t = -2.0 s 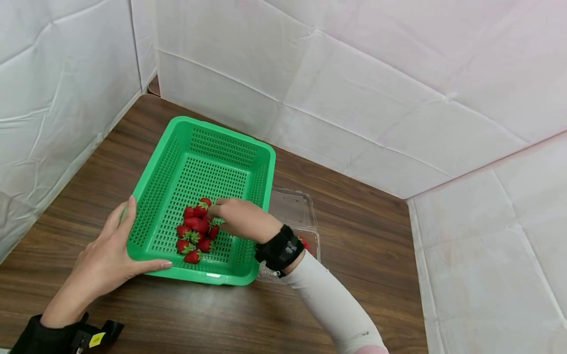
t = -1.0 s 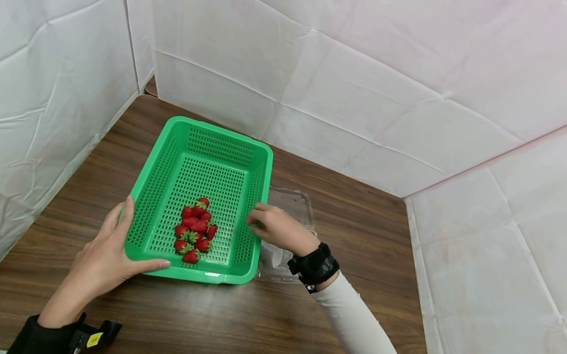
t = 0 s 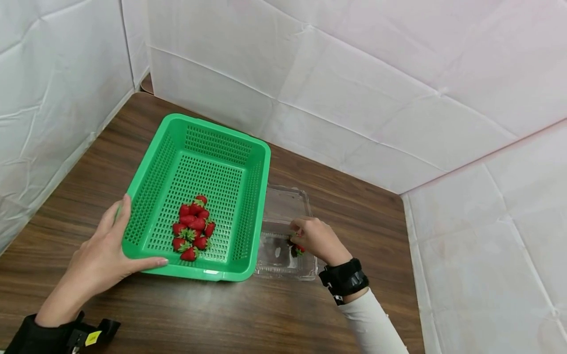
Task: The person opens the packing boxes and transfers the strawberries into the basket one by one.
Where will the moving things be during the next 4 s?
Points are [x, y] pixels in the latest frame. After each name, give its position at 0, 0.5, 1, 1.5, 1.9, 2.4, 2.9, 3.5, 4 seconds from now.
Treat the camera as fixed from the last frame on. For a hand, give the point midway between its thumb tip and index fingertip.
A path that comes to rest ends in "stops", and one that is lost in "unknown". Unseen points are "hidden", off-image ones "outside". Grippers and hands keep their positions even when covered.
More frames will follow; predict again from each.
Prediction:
red strawberry: [295, 240] [299, 240] [298, 241] [292, 241] [289, 244] [289, 238] [284, 228] [273, 214] [256, 209]
right hand: [292, 234] [297, 242] [297, 243] [292, 241] [290, 245] [287, 239] [283, 229] [274, 218] [256, 210]

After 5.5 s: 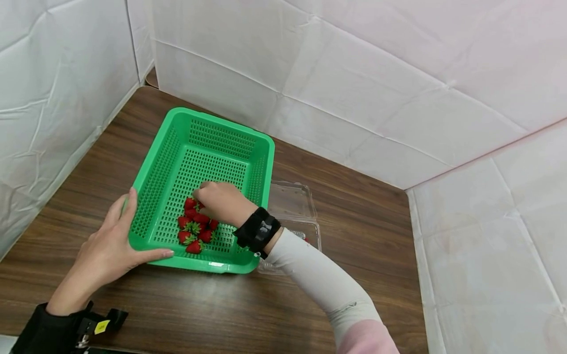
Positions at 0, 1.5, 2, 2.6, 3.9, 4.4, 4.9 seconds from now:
red strawberry: [304, 247] [304, 247] [304, 247] [302, 245] [296, 240] [296, 239] [292, 233]
right hand: [206, 206] [285, 214] [304, 233] [303, 243] [300, 245] [297, 242] [292, 234]

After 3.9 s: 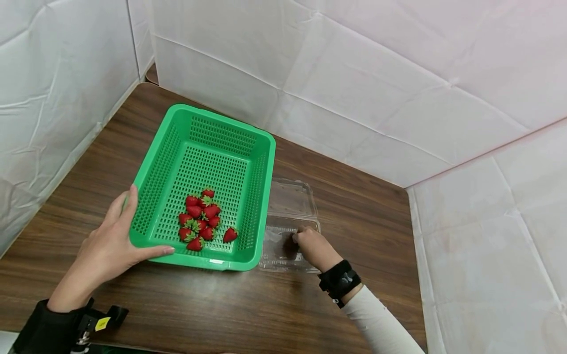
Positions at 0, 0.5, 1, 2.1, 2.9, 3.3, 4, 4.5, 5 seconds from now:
red strawberry: [297, 238] [297, 237] [293, 231] [281, 213] [263, 210] [254, 208] [240, 205] [228, 207] [214, 212]
clear plastic clamshell box: [291, 225] [290, 219] [290, 216] stops
right hand: [300, 242] [297, 240] [292, 232] [277, 216] [258, 211] [250, 208] [239, 204] [229, 210] [219, 220]

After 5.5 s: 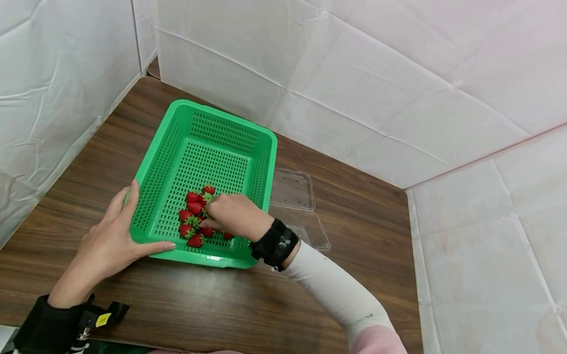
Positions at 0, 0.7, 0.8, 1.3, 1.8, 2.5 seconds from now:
right hand: [215, 225] [211, 221] [211, 220] [210, 221] [211, 220] [215, 213]

